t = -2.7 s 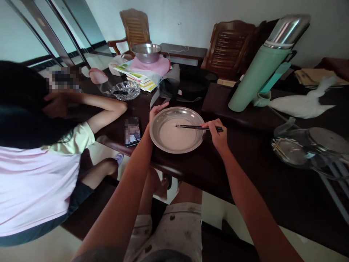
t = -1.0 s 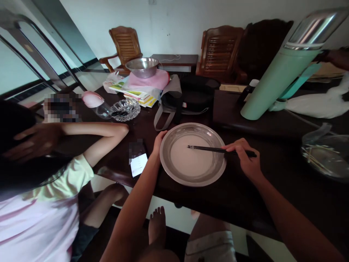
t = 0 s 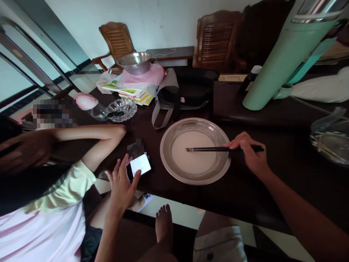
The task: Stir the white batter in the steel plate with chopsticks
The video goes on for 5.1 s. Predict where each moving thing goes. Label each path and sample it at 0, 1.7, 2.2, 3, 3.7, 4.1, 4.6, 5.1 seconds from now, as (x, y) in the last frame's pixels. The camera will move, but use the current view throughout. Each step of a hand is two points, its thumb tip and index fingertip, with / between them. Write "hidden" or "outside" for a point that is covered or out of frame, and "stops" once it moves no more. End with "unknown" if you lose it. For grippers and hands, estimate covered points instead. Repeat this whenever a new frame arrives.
pair of black chopsticks: (225, 149) (228, 144) (232, 149) (222, 152) (222, 149) (230, 145) (225, 154) (226, 146)
left hand: (138, 170)/(126, 154) (166, 135)/(171, 138) (165, 144)/(172, 143) (166, 149)/(170, 142) (165, 148)/(169, 141) (167, 148)/(171, 149) stops
right hand: (240, 141)/(230, 151) (243, 135)/(234, 145) (248, 137)/(236, 149) (237, 141)/(229, 152) (237, 140)/(229, 150) (244, 137)/(234, 147) (241, 139)/(231, 151) (241, 139)/(231, 148)

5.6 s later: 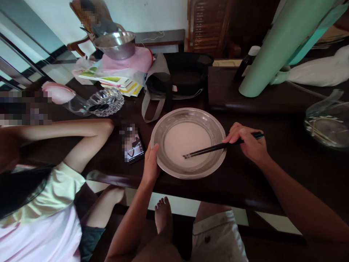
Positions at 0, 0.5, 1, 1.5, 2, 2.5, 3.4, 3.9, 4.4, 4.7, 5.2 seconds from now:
pair of black chopsticks: (224, 146) (222, 139) (221, 146) (223, 139) (219, 145) (224, 139) (219, 139) (221, 144) (219, 138) (218, 140) (220, 141)
right hand: (240, 129)/(230, 143) (237, 129)/(228, 139) (237, 130)/(228, 143) (238, 128)/(228, 140) (234, 132)/(226, 143) (238, 129)/(228, 140) (233, 132)/(224, 141) stops

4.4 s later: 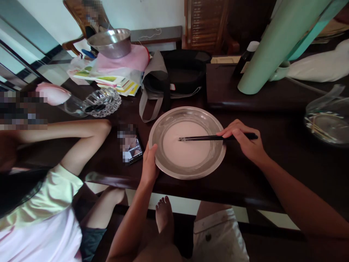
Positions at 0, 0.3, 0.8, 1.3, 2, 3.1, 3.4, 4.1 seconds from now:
left hand: (157, 143)/(161, 137) (157, 143)/(160, 138) (156, 143)/(160, 139) (147, 145)/(153, 143) (146, 142)/(154, 136) (149, 144)/(155, 137) stops

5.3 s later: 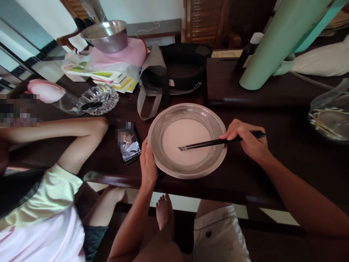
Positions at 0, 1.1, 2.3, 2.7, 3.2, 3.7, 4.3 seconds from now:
pair of black chopsticks: (222, 141) (219, 142) (228, 136) (228, 139) (218, 142) (226, 138) (220, 136)

